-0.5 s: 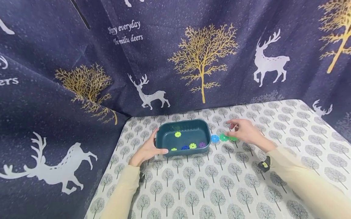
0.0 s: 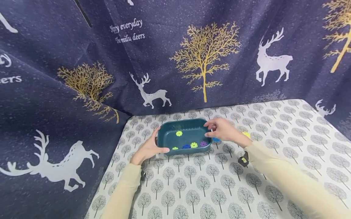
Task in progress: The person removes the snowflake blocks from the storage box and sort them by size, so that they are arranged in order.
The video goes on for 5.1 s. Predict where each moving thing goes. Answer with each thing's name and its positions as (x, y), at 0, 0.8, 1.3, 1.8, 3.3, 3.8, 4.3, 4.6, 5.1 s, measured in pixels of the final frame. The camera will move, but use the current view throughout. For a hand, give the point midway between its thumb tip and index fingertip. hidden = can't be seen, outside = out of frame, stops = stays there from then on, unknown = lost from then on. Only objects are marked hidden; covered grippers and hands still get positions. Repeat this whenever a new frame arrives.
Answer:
dark blue snowflake block: (186, 147) (186, 147) (186, 147) hidden (190, 139) (202, 137) (220, 134) (230, 132) (248, 130)

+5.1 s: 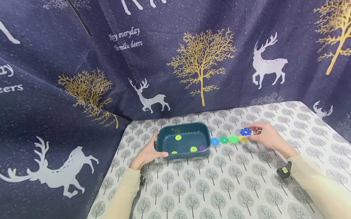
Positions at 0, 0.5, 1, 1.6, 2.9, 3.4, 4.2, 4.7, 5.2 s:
dark blue snowflake block: (246, 132) (255, 135) stops
right hand: (244, 133) (253, 136) (253, 137) (253, 137) (204, 136) (191, 144) (193, 147) (196, 146) (194, 147)

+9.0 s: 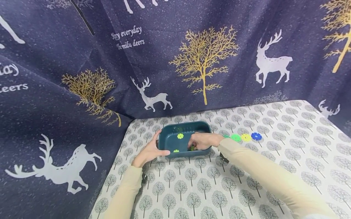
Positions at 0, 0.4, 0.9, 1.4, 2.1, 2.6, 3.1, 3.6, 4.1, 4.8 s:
small lime snowflake block: (193, 148) (193, 148) (193, 148) (192, 148) (194, 143) (202, 140) (219, 139) (237, 136) (255, 133) (268, 133)
right hand: (191, 151) (192, 151) (193, 152) (193, 150) (192, 146) (200, 143) (217, 141) (235, 138) (253, 133) (266, 135)

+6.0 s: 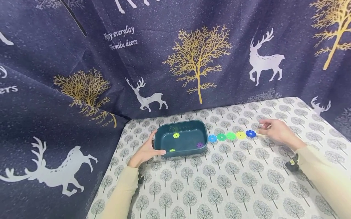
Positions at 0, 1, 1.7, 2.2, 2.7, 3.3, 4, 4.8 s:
purple snowflake block: (200, 145) (200, 145) hidden hidden hidden hidden hidden (192, 141)
right hand: (257, 128) (202, 135) (200, 143) (196, 143) (197, 144) (195, 145) (195, 146) (190, 143)

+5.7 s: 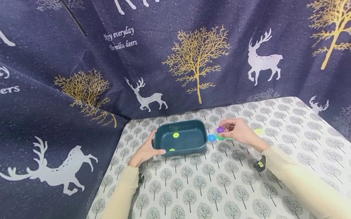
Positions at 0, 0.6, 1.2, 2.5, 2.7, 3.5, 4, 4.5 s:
purple snowflake block: (221, 130) (254, 124) (269, 127) (265, 130) stops
right hand: (219, 132) (251, 125) (266, 127) (247, 114) (235, 114) (188, 135) (177, 144) (171, 146)

